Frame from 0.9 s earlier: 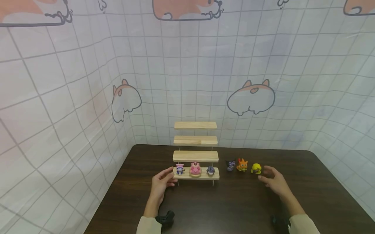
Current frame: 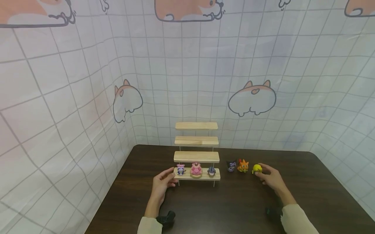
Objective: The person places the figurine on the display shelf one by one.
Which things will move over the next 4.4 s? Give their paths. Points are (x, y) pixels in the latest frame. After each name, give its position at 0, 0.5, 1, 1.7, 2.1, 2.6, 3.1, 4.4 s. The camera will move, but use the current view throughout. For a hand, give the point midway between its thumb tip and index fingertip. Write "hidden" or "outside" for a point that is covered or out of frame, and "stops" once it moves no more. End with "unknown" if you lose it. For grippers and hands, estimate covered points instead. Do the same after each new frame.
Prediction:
yellow figurine: (257, 169) (257, 169) (258, 168) (258, 172) (256, 171) (253, 167) (244, 163) (196, 159)
right hand: (254, 166) (254, 166) (255, 166) (255, 169) (253, 169) (249, 165) (241, 160) (194, 158)

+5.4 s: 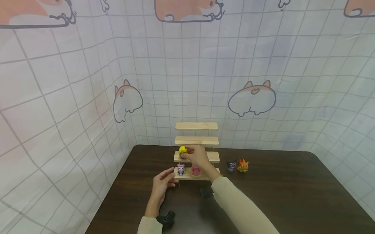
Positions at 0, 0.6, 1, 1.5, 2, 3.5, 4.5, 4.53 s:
right hand: (182, 150) (181, 149) (181, 149) (182, 149) (194, 154) (246, 162) (242, 164) (242, 164)

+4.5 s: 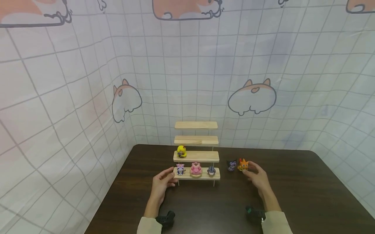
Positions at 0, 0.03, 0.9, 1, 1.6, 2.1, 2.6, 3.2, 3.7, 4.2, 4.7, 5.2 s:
orange figurine: (243, 165) (243, 165) (244, 164) (245, 164) (245, 165) (245, 162) (244, 158) (238, 157) (229, 158) (217, 161) (208, 161) (203, 155)
right hand: (242, 164) (242, 164) (243, 163) (243, 163) (243, 163) (245, 160) (244, 156) (237, 155) (229, 156) (217, 160) (208, 160) (202, 153)

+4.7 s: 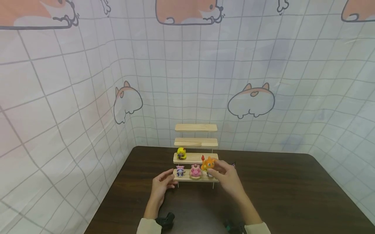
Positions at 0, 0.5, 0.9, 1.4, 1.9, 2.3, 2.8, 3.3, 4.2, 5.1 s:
orange figurine: (208, 163) (203, 157) (200, 154) stops
right hand: (207, 162) (202, 155) (199, 152) (198, 151) (197, 151) (197, 150) (197, 151) (201, 152) (234, 166) (237, 170)

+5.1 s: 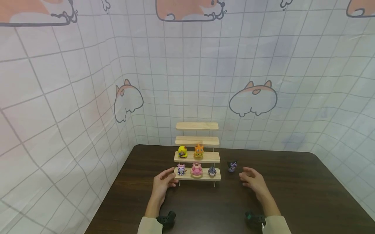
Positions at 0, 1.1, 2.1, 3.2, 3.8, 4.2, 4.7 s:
right hand: (238, 168) (232, 163) (231, 164) (232, 166) (232, 165) (231, 163) (227, 160)

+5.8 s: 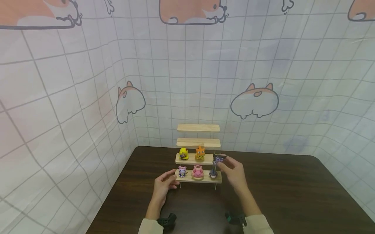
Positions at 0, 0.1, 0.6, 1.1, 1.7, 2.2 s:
black and purple figurine: (219, 161) (219, 160) (217, 155) stops

